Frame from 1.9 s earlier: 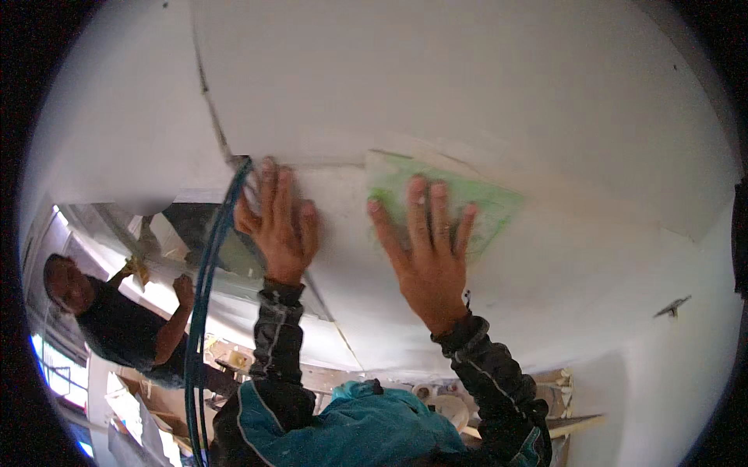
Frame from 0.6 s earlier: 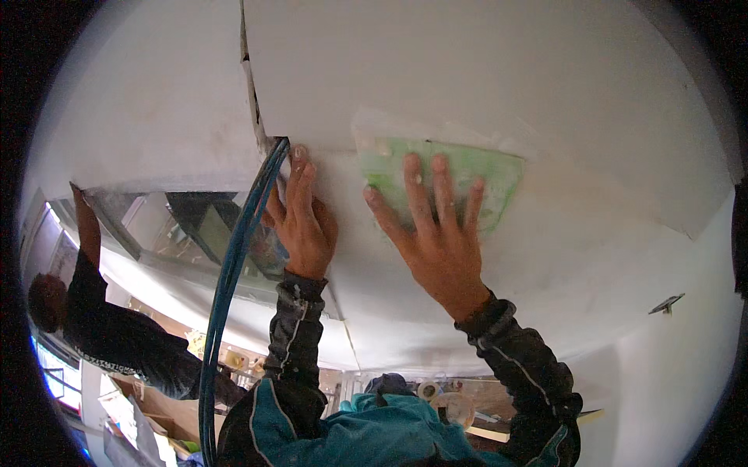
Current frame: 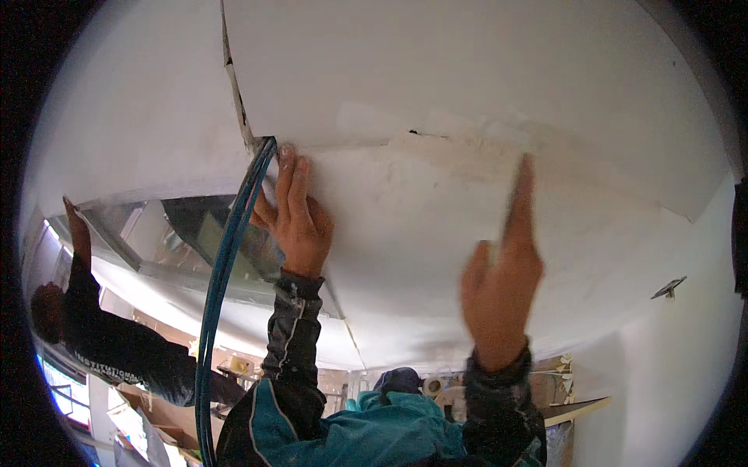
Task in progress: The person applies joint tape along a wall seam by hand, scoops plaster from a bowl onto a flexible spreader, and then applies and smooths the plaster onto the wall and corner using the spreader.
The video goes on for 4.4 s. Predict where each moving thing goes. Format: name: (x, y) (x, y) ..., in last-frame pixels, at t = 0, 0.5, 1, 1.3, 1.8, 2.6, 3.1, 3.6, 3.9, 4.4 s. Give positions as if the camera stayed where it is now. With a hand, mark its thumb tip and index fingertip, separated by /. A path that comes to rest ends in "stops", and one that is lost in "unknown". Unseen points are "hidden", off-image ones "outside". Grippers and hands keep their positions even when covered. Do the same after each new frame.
green flexible plastic spreader: (510, 210) (324, 214) (352, 180) (363, 243) (288, 131) (461, 137) (378, 191) (330, 156) (284, 118) (275, 97)
left hand: (303, 194)/(299, 158) (287, 188)/(276, 161) (257, 193)/(256, 167) (246, 192)/(245, 162) (262, 193)/(258, 168) (252, 196)/(249, 158) (256, 199)/(257, 160) (259, 203)/(257, 182) (248, 196)/(233, 179) (232, 196)/(215, 172)
right hand: (486, 250)/(521, 161) (313, 275)/(298, 208) (317, 223)/(292, 185) (339, 292)/(317, 255) (301, 208)/(280, 197) (464, 208)/(442, 186) (368, 241)/(332, 204) (330, 221)/(292, 204) (294, 201)/(260, 191) (279, 181)/(254, 175)

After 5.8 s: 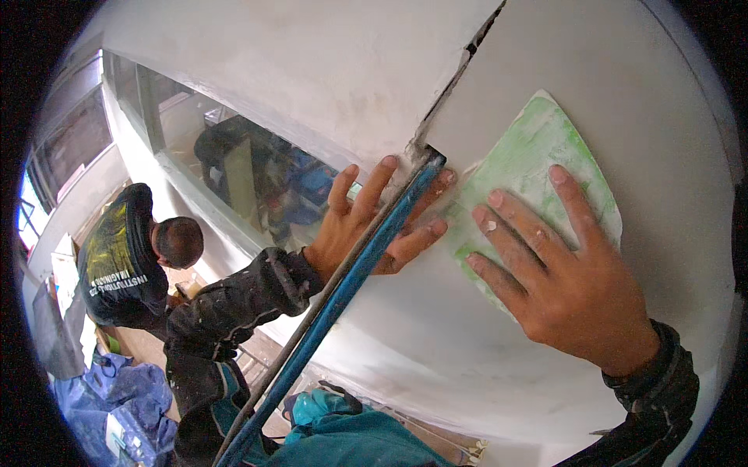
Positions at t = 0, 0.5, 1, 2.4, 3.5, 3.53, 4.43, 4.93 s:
green flexible plastic spreader: (535, 196) (565, 218) (543, 186) (561, 251) (608, 290) (611, 296) (523, 254) (518, 248)
left hand: (411, 229)/(447, 220) (440, 215)/(489, 200) (412, 219)/(478, 195) (386, 210)/(450, 174) (378, 208)/(447, 171) (380, 207)/(448, 170) (395, 189)/(459, 152) (385, 200)/(439, 169)
right hand: (500, 281)/(491, 264) (534, 299)/(518, 269) (507, 275)/(500, 248) (522, 287)/(516, 241) (568, 341)/(564, 308) (571, 347)/(570, 313) (473, 283)/(506, 236) (483, 265)/(509, 227)

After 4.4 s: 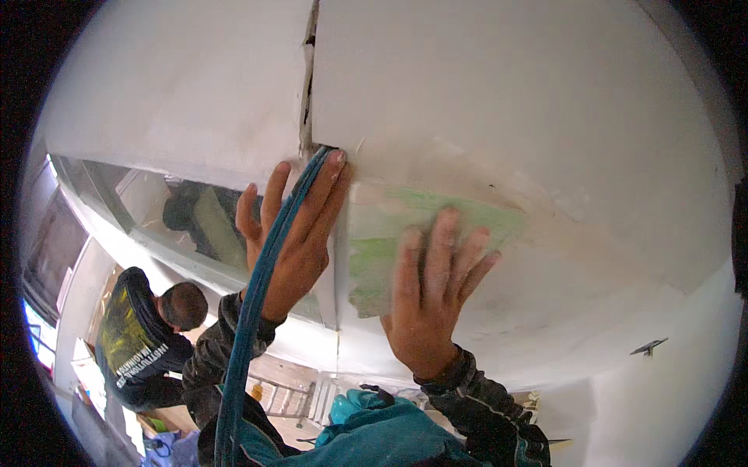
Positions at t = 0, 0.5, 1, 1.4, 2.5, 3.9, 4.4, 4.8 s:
green flexible plastic spreader: (421, 239) (423, 232) (434, 247) (484, 311) (478, 296) (580, 297) (443, 274) (525, 333)
left hand: (304, 223)/(338, 176) (298, 234)/(328, 196) (292, 237)/(327, 183) (301, 237)/(324, 182) (392, 342)/(386, 326) (446, 315)/(451, 305) (434, 322)/(426, 302) (485, 386)/(489, 357)
right hand: (388, 275)/(393, 232) (400, 254)/(402, 220) (405, 279)/(397, 234) (463, 340)/(488, 286) (484, 338)/(490, 316) (553, 300)/(594, 273) (415, 302)/(435, 259) (512, 362)/(523, 354)

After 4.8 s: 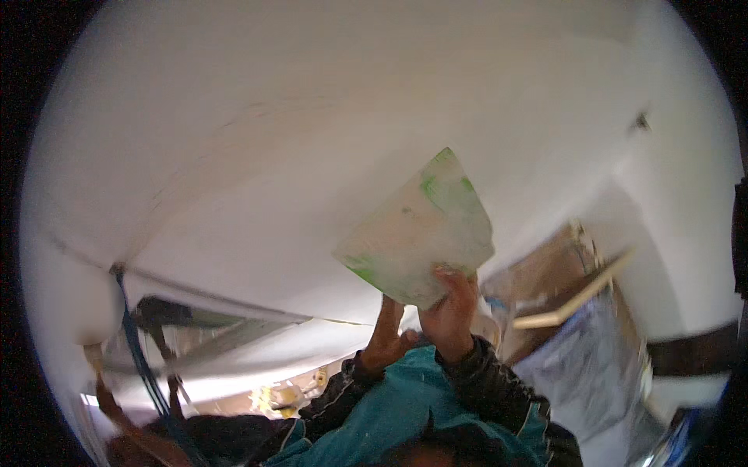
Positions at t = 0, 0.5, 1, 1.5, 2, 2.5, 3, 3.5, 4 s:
green flexible plastic spreader: (418, 231) (406, 308) (433, 307) (466, 311) (457, 302) (470, 306) (469, 304) (480, 317) (458, 306)
small putty knife: hidden (483, 343) (479, 349) (476, 349) (479, 346) (463, 331) (451, 343) (462, 351) (492, 356)
left hand: (419, 326)/(415, 279) (391, 306)/(388, 293) (422, 293)/(432, 301) (456, 294)/(465, 301) (450, 293)/(458, 298) (461, 296)/(471, 303) (460, 296)/(469, 300) (473, 300)/(479, 307) (461, 287)/(459, 290)
right hand: (427, 280)/(438, 260) (481, 350)/(489, 346) (473, 353)/(485, 344) (472, 363)/(471, 358) (477, 349)/(480, 350) (445, 332)/(446, 332) (438, 354)/(439, 354) (461, 358)/(460, 344) (493, 368)/(492, 362)

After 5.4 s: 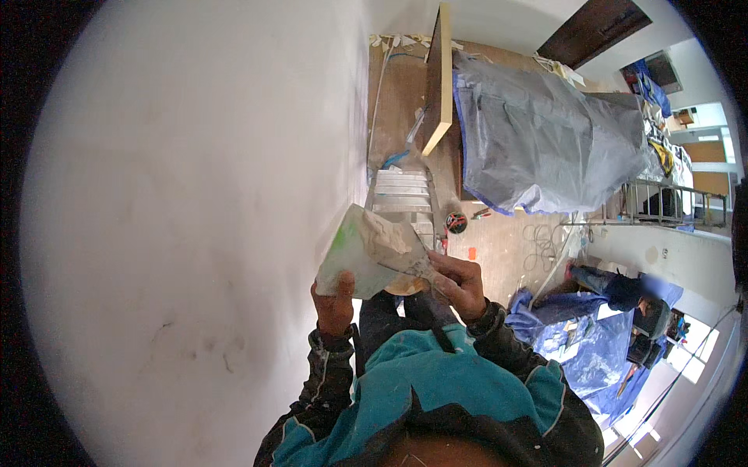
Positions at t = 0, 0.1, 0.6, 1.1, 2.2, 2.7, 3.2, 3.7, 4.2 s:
green flexible plastic spreader: (362, 253) (353, 259) (382, 285) (336, 277) (363, 170) outside hidden (315, 38) (383, 186)
small putty knife: (415, 263) (416, 263) (460, 252) (436, 259) hidden hidden hidden hidden hidden
left hand: (347, 273)/(338, 255) (349, 278)/(344, 259) (354, 284)/(354, 269) (307, 270)/(315, 255) (296, 245)/(291, 218) (63, 143)/(68, 121) unknown
right hand: (437, 278)/(426, 250) (439, 279)/(424, 255) (470, 281)/(455, 259) (460, 282)/(446, 265) (343, 212)/(333, 185) (271, 38)/(278, 8) unknown

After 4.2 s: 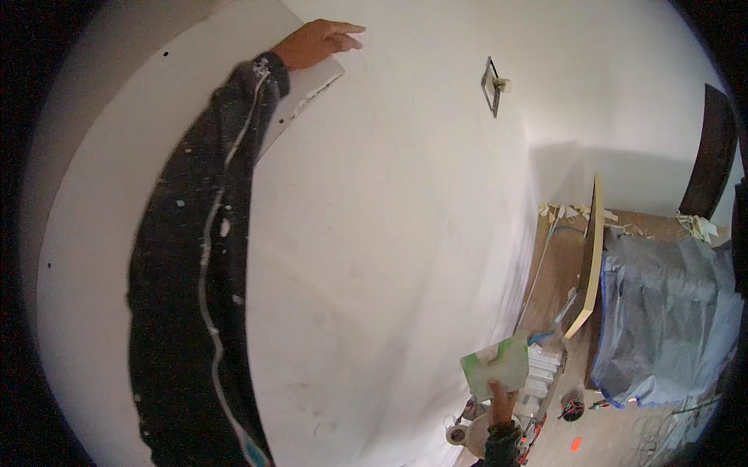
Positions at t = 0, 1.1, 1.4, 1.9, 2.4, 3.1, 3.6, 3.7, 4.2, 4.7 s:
green flexible plastic spreader: (496, 368) (323, 130) (360, 86) (342, 107) (339, 165) (277, 203) (281, 208) (323, 230) (278, 208) (340, 267)
strip of white joint tape: hidden (284, 291) (288, 259) (253, 148) (299, 109) (317, 89) (347, 80) (335, 89) (324, 75) (296, 48)
left hand: (347, 49)/(357, 39) (264, 277)/(262, 267) (270, 271)/(271, 262) (246, 153)/(250, 138) (278, 119)/(270, 107) (308, 118)/(296, 95) (327, 114)/(315, 87) (325, 112)/(297, 105) (301, 97)/(296, 91) (284, 66)/(276, 73)
right hand: (490, 384)/(503, 369) (361, 154)/(319, 117) (377, 112)/(351, 72) (371, 136)/(338, 100) (376, 194)/(328, 160) (310, 232)/(259, 216) (310, 238)/(258, 223) (351, 259)/(306, 243) (308, 240)/(250, 219) (374, 286)/(324, 267)

